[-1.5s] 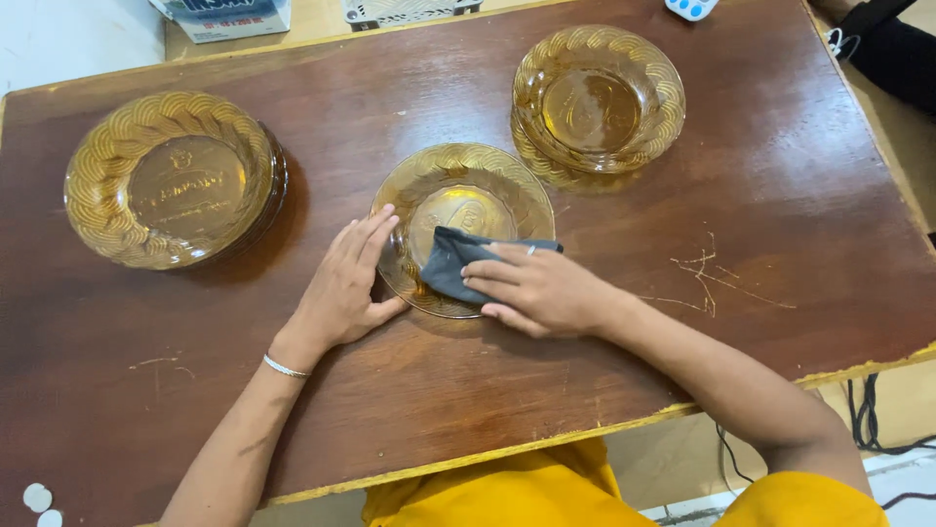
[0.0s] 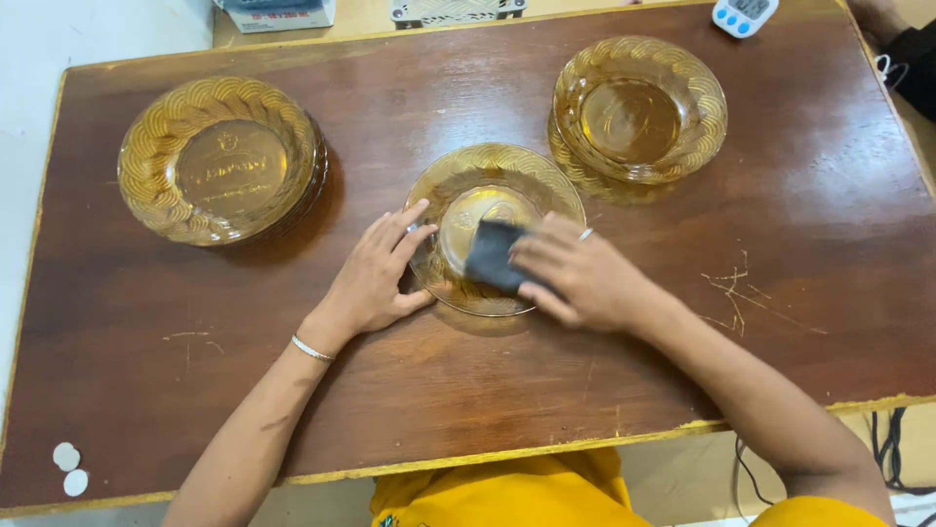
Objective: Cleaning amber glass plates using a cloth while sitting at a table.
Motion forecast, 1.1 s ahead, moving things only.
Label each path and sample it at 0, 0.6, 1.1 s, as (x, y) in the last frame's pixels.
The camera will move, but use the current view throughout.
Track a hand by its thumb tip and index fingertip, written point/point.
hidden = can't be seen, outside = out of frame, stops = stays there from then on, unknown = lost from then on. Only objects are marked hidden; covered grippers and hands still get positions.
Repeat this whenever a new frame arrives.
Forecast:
dark gray cloth: (502, 256) (531, 218) (533, 209)
right hand: (524, 290)/(520, 256) (543, 266)/(533, 230) (548, 253)/(536, 218)

